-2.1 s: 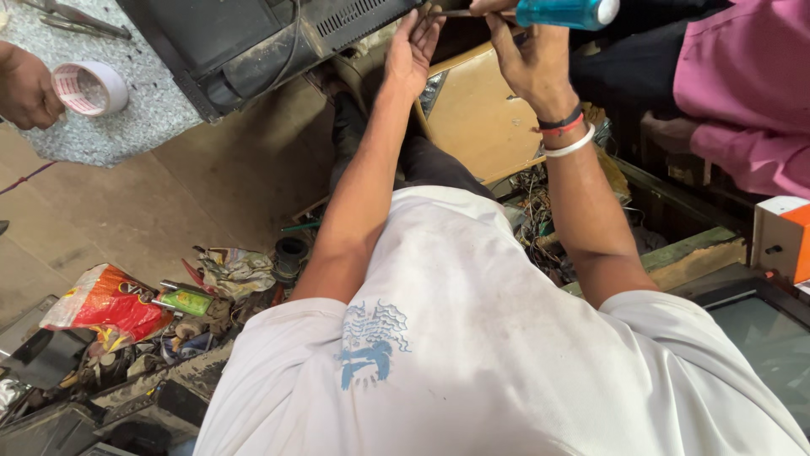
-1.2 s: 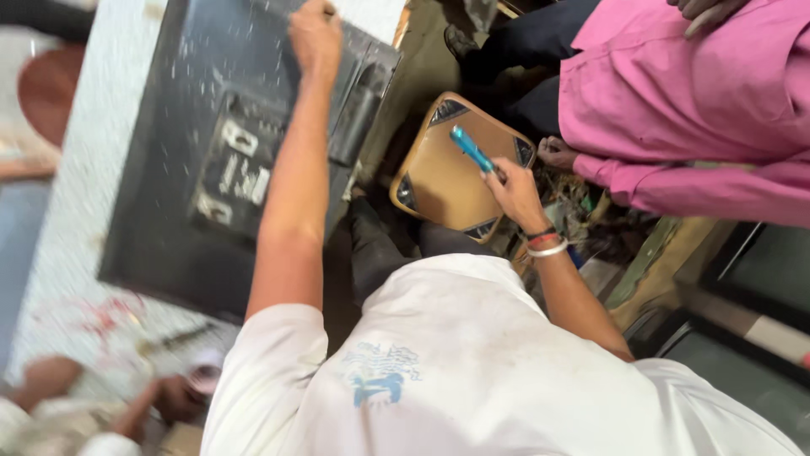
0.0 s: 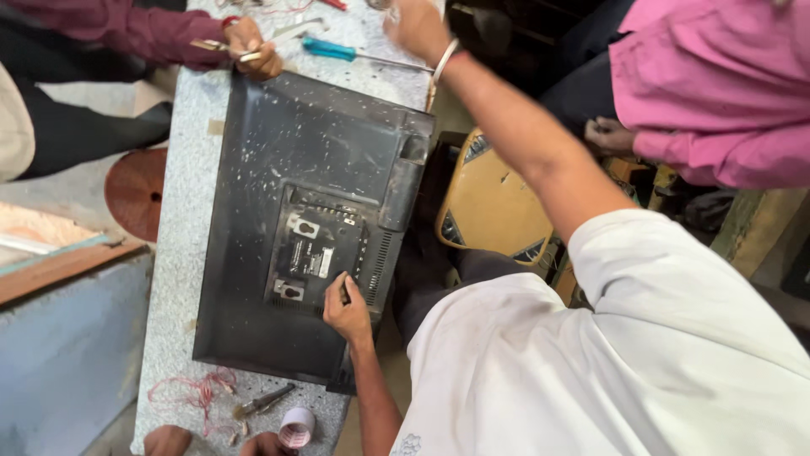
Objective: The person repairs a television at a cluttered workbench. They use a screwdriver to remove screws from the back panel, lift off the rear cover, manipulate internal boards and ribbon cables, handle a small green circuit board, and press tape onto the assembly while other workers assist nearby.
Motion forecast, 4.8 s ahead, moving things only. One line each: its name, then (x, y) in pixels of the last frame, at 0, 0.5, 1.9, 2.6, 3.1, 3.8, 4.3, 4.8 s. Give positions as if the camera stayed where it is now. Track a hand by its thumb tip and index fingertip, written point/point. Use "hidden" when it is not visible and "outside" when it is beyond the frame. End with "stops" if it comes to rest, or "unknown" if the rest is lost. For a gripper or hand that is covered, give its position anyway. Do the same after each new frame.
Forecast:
smartphone: hidden hidden hidden hidden hidden outside (394, 380) (470, 410)
left hand: (346, 277)/(342, 272) (377, 299)/(372, 294) (441, 302)/(420, 299) (434, 344)/(425, 337) (448, 335)/(439, 335) (370, 444)/(338, 439) (397, 372)/(394, 359) (463, 374)/(454, 349)

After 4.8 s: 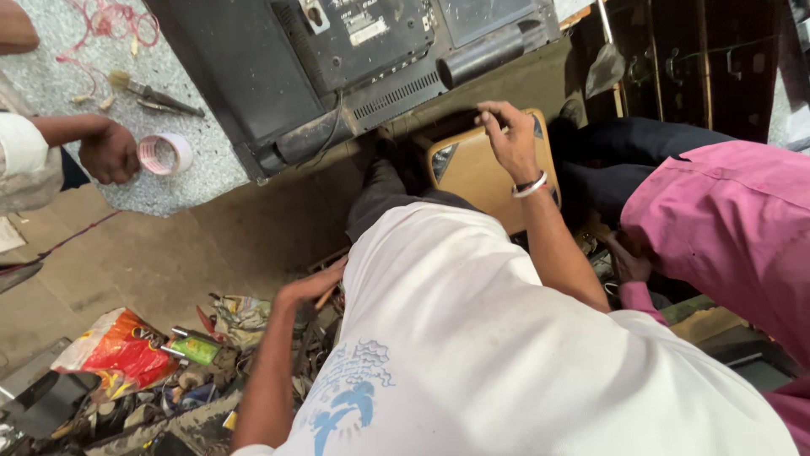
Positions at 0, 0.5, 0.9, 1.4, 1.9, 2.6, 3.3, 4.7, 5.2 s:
left hand: (355, 260)/(359, 242) (343, 223)/(340, 228) (322, 202)/(309, 180) (303, 164)/(282, 123) (297, 167)/(275, 123) stops
right hand: (484, 114)/(480, 106) (495, 77)/(491, 61) (489, 83)/(469, 28) (490, 78)/(484, 29) (489, 74)/(477, 29) (477, 74)/(471, 26) stops

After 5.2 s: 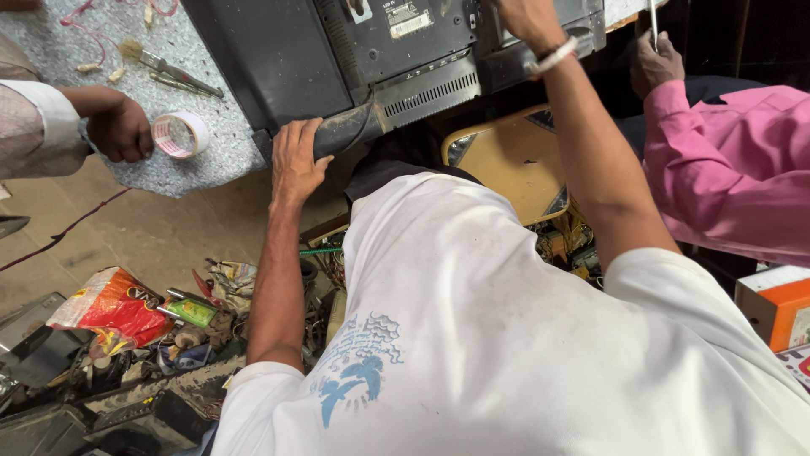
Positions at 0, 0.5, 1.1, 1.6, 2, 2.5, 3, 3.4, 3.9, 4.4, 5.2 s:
black TV rear cover: (411, 41) (407, 15) (410, 27) (420, 45) (414, 53) (415, 67) (416, 61) (419, 66) (416, 60) (415, 59) (420, 48)
left hand: (330, 160)/(319, 119) (327, 159)/(318, 117) (330, 165)/(320, 120) (333, 167)/(324, 126) (333, 167)/(325, 127) (329, 174)/(321, 133) (315, 168)/(309, 125) (309, 157)/(302, 113) (351, 35)/outside (366, 6)/(383, 10) (361, 1)/outside

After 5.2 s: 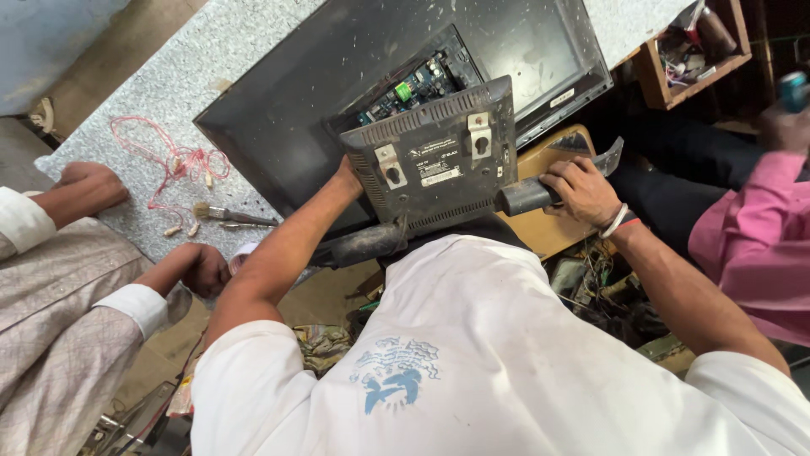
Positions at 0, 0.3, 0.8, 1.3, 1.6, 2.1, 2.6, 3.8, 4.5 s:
black TV rear cover: (437, 167) (443, 165) (447, 166) (462, 171) (450, 175) (483, 197) (476, 201) (465, 202) (488, 257)
left hand: (376, 124)/(390, 118) (380, 127)/(396, 123) (387, 118)/(398, 124) (422, 155)/(410, 157) (410, 159)/(416, 146) (414, 229)/(412, 225) (426, 228)/(408, 238) (423, 218)/(404, 235) (450, 277)/(430, 276)
right hand: (547, 212)/(543, 176) (550, 213)/(546, 178) (554, 205)/(552, 171) (562, 203)/(561, 167) (557, 196)/(550, 164) (549, 183)/(554, 164) (545, 133)/(536, 119) (479, 118)/(470, 111) (607, 217)/(558, 238)

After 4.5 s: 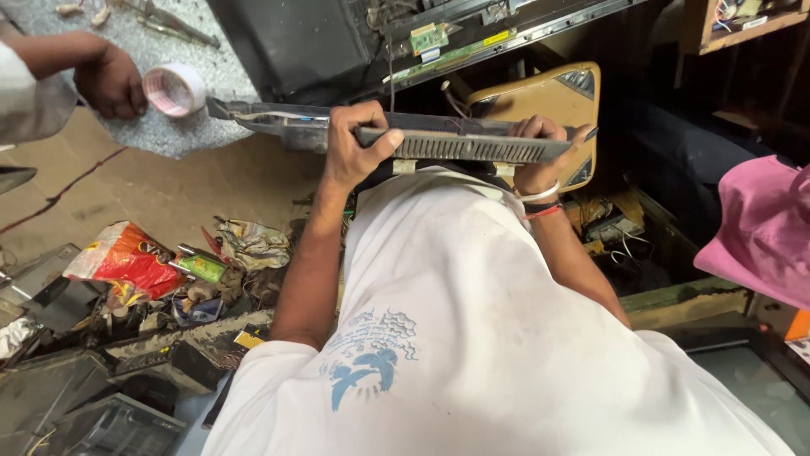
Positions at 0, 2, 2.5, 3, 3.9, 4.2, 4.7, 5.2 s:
black TV rear cover: (449, 139) (266, 21) (266, 14) (267, 7) (257, 5) (254, 4) outside outside
right hand: (590, 132)/(529, 150) (135, 114)/(140, 78) (229, 15)/(217, 9) outside unknown

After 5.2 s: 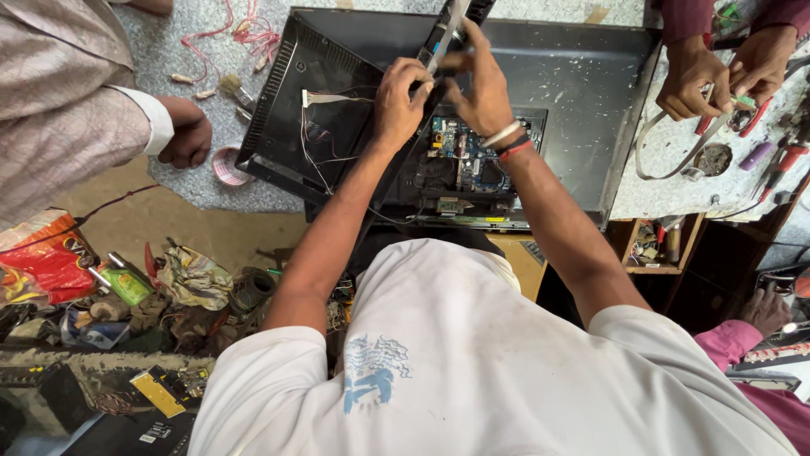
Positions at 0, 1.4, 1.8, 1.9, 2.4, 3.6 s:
black TV rear cover: (332, 124) (344, 136) (346, 126) stops
grey ribbon cable with green board: (348, 98) (360, 113) (422, 86) (421, 80) (441, 85) (441, 85)
strip of clear tape: (443, 38) (459, 52) (436, 66) (431, 61) outside (747, 149)
left hand: (432, 81)/(428, 75) (448, 94)/(446, 78) (431, 56)/(423, 61) (418, 41)/(415, 47) outside outside
right hand: (446, 89)/(461, 22) (478, 22)/(484, 10) (457, 48)/outside (457, 43)/outside (475, 9)/outside (782, 127)/(753, 138)

